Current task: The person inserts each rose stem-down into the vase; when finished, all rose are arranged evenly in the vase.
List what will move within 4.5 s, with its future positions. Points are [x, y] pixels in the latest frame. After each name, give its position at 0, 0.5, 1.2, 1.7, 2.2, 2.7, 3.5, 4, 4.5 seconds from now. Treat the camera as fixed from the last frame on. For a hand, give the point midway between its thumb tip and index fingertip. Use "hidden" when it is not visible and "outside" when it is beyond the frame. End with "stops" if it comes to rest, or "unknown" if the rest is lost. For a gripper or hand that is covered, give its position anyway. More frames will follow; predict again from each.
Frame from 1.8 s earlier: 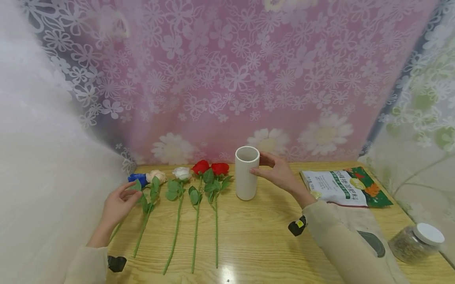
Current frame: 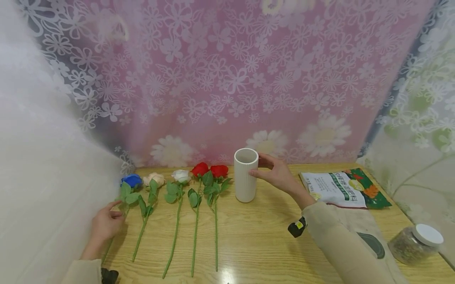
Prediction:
blue rose: [128, 199] [119, 183] [130, 160] [138, 142] [149, 127] [169, 118] [200, 123] [222, 128] [233, 135]
left hand: [127, 207] [124, 191] [139, 166] [151, 145] [164, 128] [186, 121] [214, 129] [231, 135] [240, 143]

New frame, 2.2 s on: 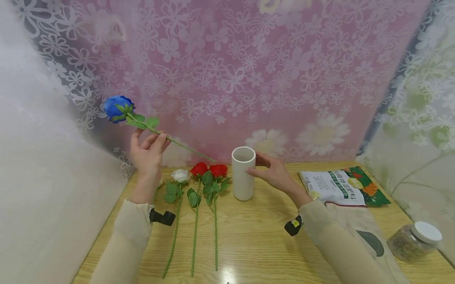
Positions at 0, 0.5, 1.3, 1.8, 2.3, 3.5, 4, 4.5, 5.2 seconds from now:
blue rose: [147, 127] [167, 118] [199, 123] [220, 128] [231, 135] [233, 142] stops
left hand: [162, 129] [184, 121] [212, 129] [230, 135] [239, 142] [232, 154] [190, 165] [155, 184] [150, 202]

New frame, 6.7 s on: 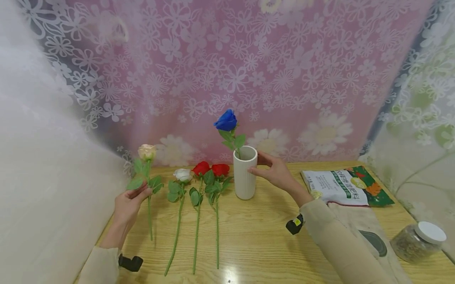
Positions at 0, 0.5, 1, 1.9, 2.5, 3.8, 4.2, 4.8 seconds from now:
peach rose: [148, 178] [147, 163] [148, 144] [170, 122] [186, 119] [230, 133] [235, 139] [234, 141]
left hand: [154, 186] [156, 172] [164, 152] [191, 130] [207, 127] [240, 146] [242, 153] [240, 150]

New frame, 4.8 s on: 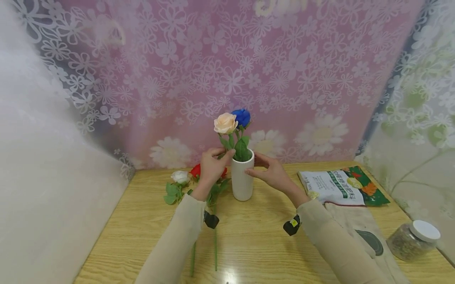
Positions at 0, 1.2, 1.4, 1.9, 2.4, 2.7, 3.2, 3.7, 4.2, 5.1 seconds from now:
white rose: [179, 192] [179, 192] [179, 192] [179, 192] [176, 201] [173, 202] [167, 183] [157, 164] [148, 145] [158, 126]
left hand: [237, 151] [179, 188] [179, 194] [181, 205] [183, 207] [180, 206] [174, 188] [171, 170] [168, 151] [182, 132]

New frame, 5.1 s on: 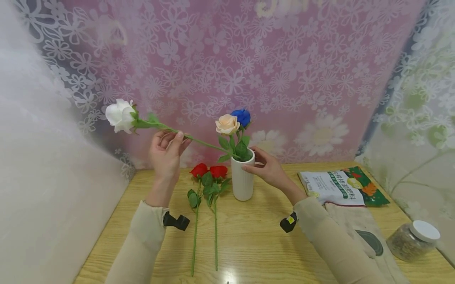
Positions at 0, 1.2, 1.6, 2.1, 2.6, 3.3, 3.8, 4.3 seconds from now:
white rose: [161, 126] [230, 129] [240, 135] [249, 141] stops
left hand: [184, 131] [238, 138] [247, 144] [250, 150] [237, 153] [207, 177] [201, 195] [201, 203]

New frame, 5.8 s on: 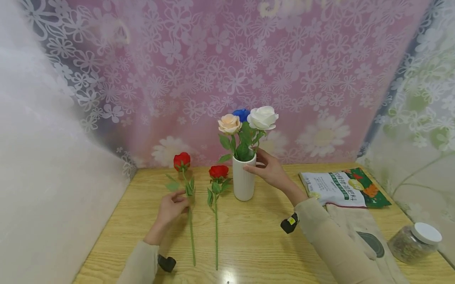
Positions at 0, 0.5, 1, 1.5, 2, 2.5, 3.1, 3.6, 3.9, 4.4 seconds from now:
red rose: [188, 192] [179, 169] [166, 147] [166, 132] [164, 122] [179, 123] [195, 127] [217, 133] [223, 140] [227, 143]
left hand: [193, 196] [189, 176] [183, 154] [184, 139] [183, 129] [197, 129] [212, 133] [230, 142] [234, 146] [239, 152]

